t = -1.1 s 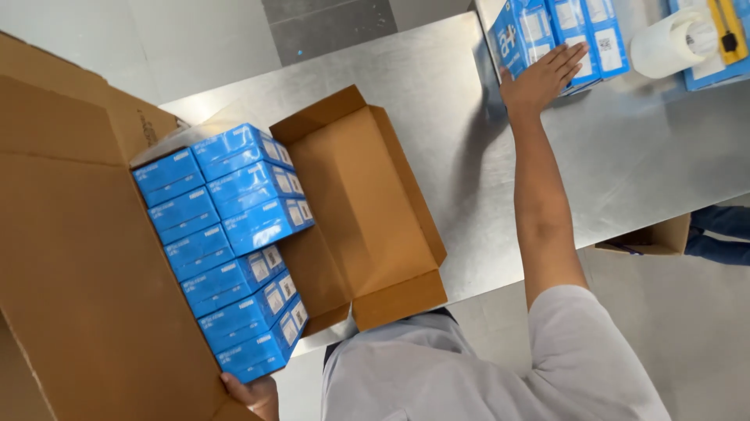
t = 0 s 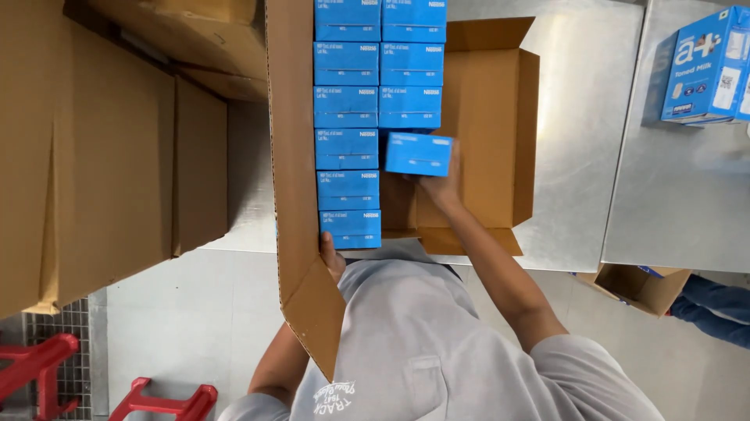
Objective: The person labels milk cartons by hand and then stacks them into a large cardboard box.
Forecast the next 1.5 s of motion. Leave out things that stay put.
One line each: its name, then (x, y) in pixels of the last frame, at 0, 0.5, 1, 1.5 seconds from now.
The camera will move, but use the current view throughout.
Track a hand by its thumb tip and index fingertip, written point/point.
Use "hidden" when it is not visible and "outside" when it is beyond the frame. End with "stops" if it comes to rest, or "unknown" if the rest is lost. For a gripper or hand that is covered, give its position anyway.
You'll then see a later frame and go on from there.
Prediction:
blue milk carton: (703, 68) (703, 68) (716, 42) (696, 50)
left hand: (325, 233)/(321, 223) (323, 247)/(310, 251) (352, 218)/(337, 227) (344, 233)/(333, 231)
right hand: (410, 167)/(422, 145) (529, 123)/(580, 60) (685, 78)/(733, 54) (718, 69)/(714, 52)

